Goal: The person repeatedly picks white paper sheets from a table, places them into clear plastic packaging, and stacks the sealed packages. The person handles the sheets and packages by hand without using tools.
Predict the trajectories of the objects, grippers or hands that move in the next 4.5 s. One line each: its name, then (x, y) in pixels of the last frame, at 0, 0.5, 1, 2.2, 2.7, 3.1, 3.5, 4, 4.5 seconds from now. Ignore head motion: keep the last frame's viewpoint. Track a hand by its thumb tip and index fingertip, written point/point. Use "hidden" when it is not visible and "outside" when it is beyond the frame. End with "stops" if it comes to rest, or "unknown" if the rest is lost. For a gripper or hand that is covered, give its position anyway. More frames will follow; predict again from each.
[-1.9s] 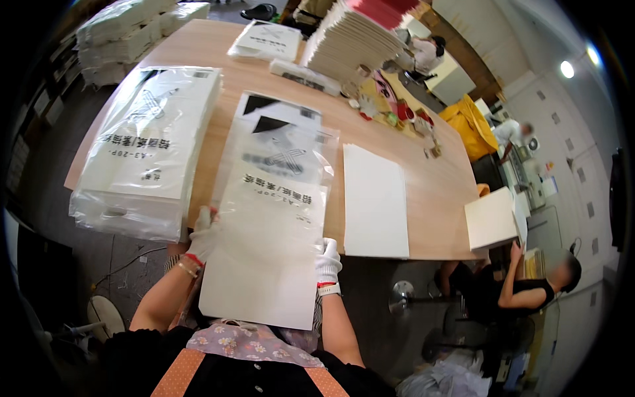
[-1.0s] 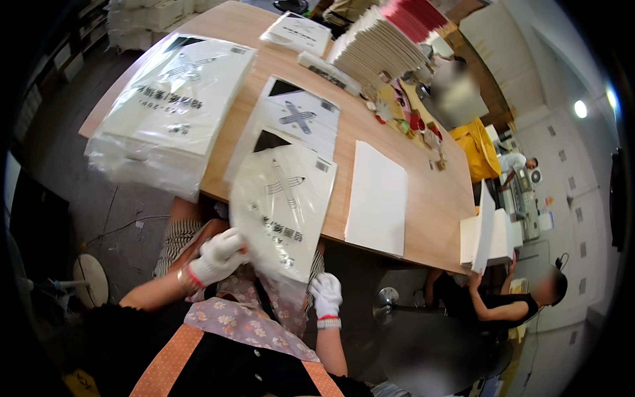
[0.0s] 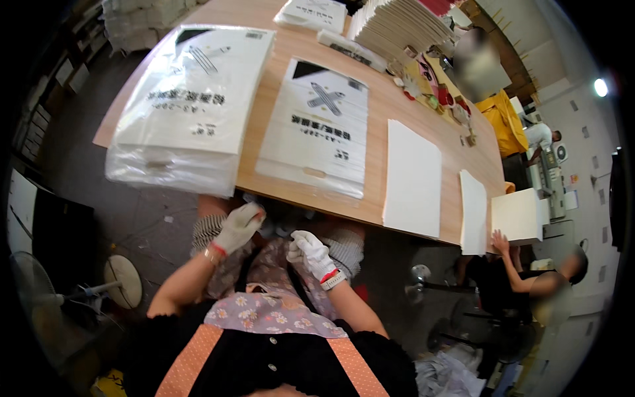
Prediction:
clear printed plastic bag: (317, 124) (329, 120) (330, 127) (318, 143) (318, 143) (315, 146) (349, 153) (321, 159) (300, 208)
white paper sheets: (414, 179) (414, 179) (414, 179) (394, 196) (376, 214) (421, 199) (350, 192) (306, 216) (302, 203)
left hand: (257, 215)/(258, 212) (316, 164)/(313, 164) (308, 122)/(312, 123) (358, 222)/(362, 222) (343, 271)/(354, 248) (342, 132)/(346, 115) (367, 228)/(376, 215) (268, 174)/(268, 166) (236, 266)/(240, 253)
right hand: (298, 237)/(292, 234) (318, 232)/(311, 228) (347, 184)/(354, 180) (372, 232)/(375, 225) (361, 239)/(361, 229) (384, 257)/(391, 249) (357, 229)/(372, 220) (360, 213)/(369, 200) (337, 288)/(342, 270)

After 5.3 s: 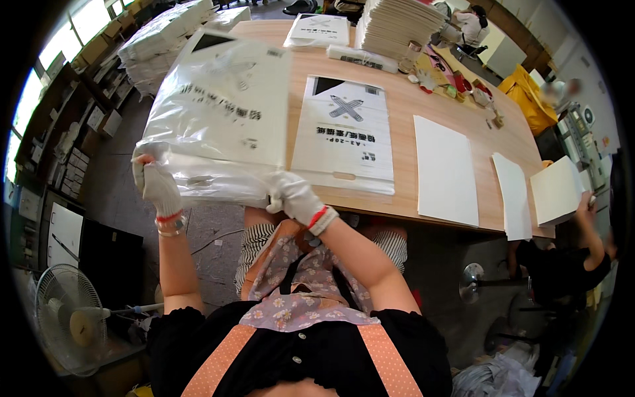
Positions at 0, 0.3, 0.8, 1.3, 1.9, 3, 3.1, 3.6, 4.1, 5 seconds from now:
clear printed plastic bag: (220, 109) (223, 126) stops
white paper sheets: (222, 104) (224, 121) stops
clear printed plastic bag: (344, 132) (344, 132) (341, 134) (349, 135) (341, 153) (327, 146) (327, 146) (327, 146) (346, 156) (347, 166)
white paper sheets: (446, 169) (446, 169) (446, 169) (446, 169) (446, 169) (397, 216) (397, 219) (390, 210) (445, 186) (347, 209)
left hand: (153, 164)/(153, 159) (194, 215)/(193, 212) (343, 171)/(340, 168) (338, 148)/(336, 151) (338, 145)/(345, 129) (365, 230)/(368, 213) (368, 240)/(366, 215) (356, 194)/(365, 172) (363, 127)/(369, 107) (335, 216)/(345, 207)
right hand: (275, 184)/(267, 177) (289, 205)/(284, 206) (356, 252)/(350, 252) (358, 171)/(358, 168) (336, 182)/(336, 173) (431, 239)/(418, 237) (429, 245)/(413, 241) (396, 228)/(391, 238) (421, 256)/(425, 253) (392, 205)/(403, 196)

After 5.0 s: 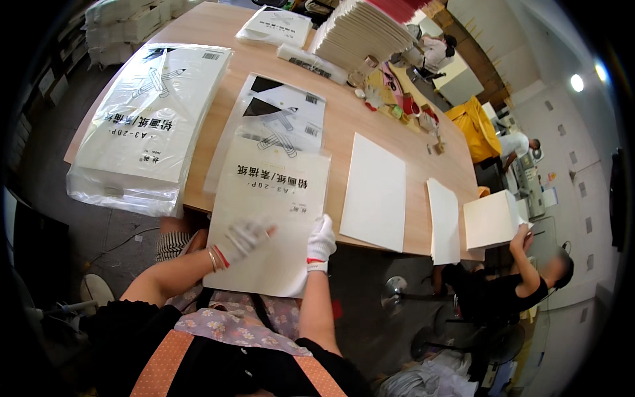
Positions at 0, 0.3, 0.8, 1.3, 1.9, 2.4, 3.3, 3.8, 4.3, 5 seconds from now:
clear printed plastic bag: (273, 174) (278, 187) (253, 243) (272, 210) (150, 120) (151, 120) (145, 117) stops
white paper sheets: (268, 220) (258, 240) (254, 241) (272, 212) (150, 117) (153, 114) (148, 111) stops
clear printed plastic bag: (283, 97) (283, 97) (283, 97) (283, 97) (283, 97) (283, 97) (283, 97) (273, 143) (267, 148) (272, 154)
left hand: (253, 231)/(264, 222) (208, 221)/(206, 214) (202, 297)/(202, 282) (221, 253)/(224, 253) (73, 183)/(72, 176) (91, 146)/(86, 152) (246, 204)/(247, 200) (266, 181)/(262, 181) (244, 148)/(248, 154) (260, 166)/(266, 144)
right hand: (314, 222)/(327, 214) (309, 246)/(321, 231) (287, 315)/(298, 292) (319, 269)/(313, 261) (180, 200)/(179, 207) (195, 145)/(187, 134) (248, 272)/(238, 269) (247, 273)/(241, 271) (267, 177)/(270, 175) (283, 212)/(285, 204)

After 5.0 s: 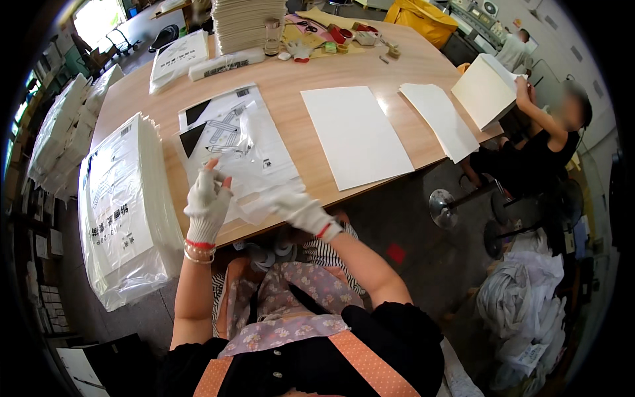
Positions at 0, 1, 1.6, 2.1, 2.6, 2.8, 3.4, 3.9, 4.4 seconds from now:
clear printed plastic bag: (236, 164) (230, 169) (230, 169) (269, 153) (256, 165) (270, 166) (280, 250) (267, 213) (117, 211)
white paper sheets: (355, 134) (337, 207) (360, 184) (299, 183) (286, 222) (287, 225) (276, 249) (263, 211) (113, 207)
left hand: (223, 184)/(215, 164) (317, 238)/(305, 222) (239, 185)/(230, 161) (327, 216)/(331, 204) (251, 205)/(251, 195) (230, 202)/(226, 196) (264, 328)/(260, 317) (258, 272)/(254, 269) (93, 278)/(94, 277)
right hand: (277, 206)/(276, 197) (376, 223)/(362, 222) (359, 239)/(362, 228) (326, 226)/(329, 214) (320, 180)/(320, 168) (326, 182)/(328, 164) (333, 305)/(327, 288) (344, 239)/(337, 235) (168, 252)/(167, 251)

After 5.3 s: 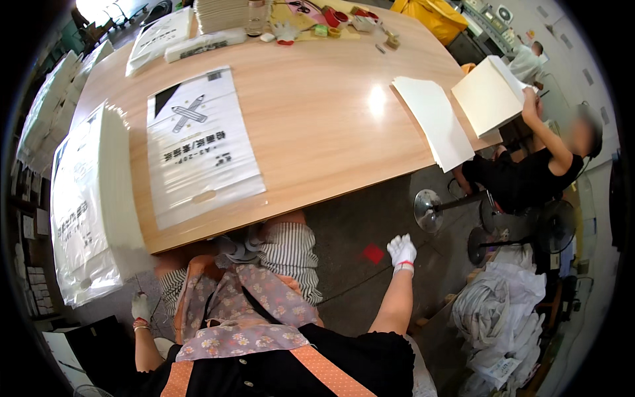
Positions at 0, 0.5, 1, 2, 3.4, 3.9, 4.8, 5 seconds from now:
clear printed plastic bag: (200, 144) (200, 144) (200, 144) (200, 144) (192, 146) (185, 146) (178, 158) (178, 158)
fanned stack of white paper: (435, 119) (435, 119) (430, 112) (430, 120) (312, 135) stops
left hand: (144, 300)/(142, 297) (139, 295)/(139, 294) (148, 304)/(147, 307) (159, 307)/(155, 304) (215, 188)/(211, 188) (178, 173)/(182, 174) outside outside
right hand: (408, 235)/(401, 234) (455, 168)/(449, 175) (448, 161)/(447, 161) (438, 155)/(436, 153) (341, 216)/(334, 208) (206, 187)/(207, 180) (268, 265)/(271, 253) (263, 264)/(264, 252)

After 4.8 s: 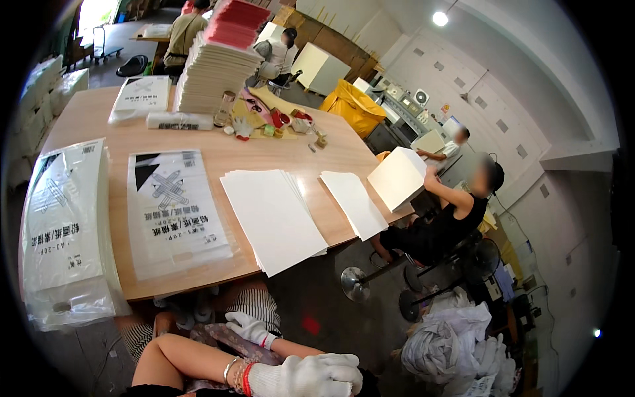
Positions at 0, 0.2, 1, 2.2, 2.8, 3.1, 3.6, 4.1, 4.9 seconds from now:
clear printed plastic bag: (176, 213) (176, 213) (176, 213) (176, 213) (168, 219) (178, 215) (172, 227) (166, 233) (172, 239)
left hand: outside outside outside (178, 307)/(177, 302) (187, 273)/(184, 269) (193, 267)/(188, 268) (136, 219)/(139, 222) (165, 239)/(160, 214) (247, 303)/(249, 299)
right hand: (229, 325)/(228, 315) (223, 323)/(222, 314) (230, 322)/(228, 314) (215, 315)/(210, 309) (222, 312)/(218, 305) (208, 293)/(203, 287) (211, 257)/(216, 253) (191, 283)/(188, 279) (274, 256)/(279, 248)

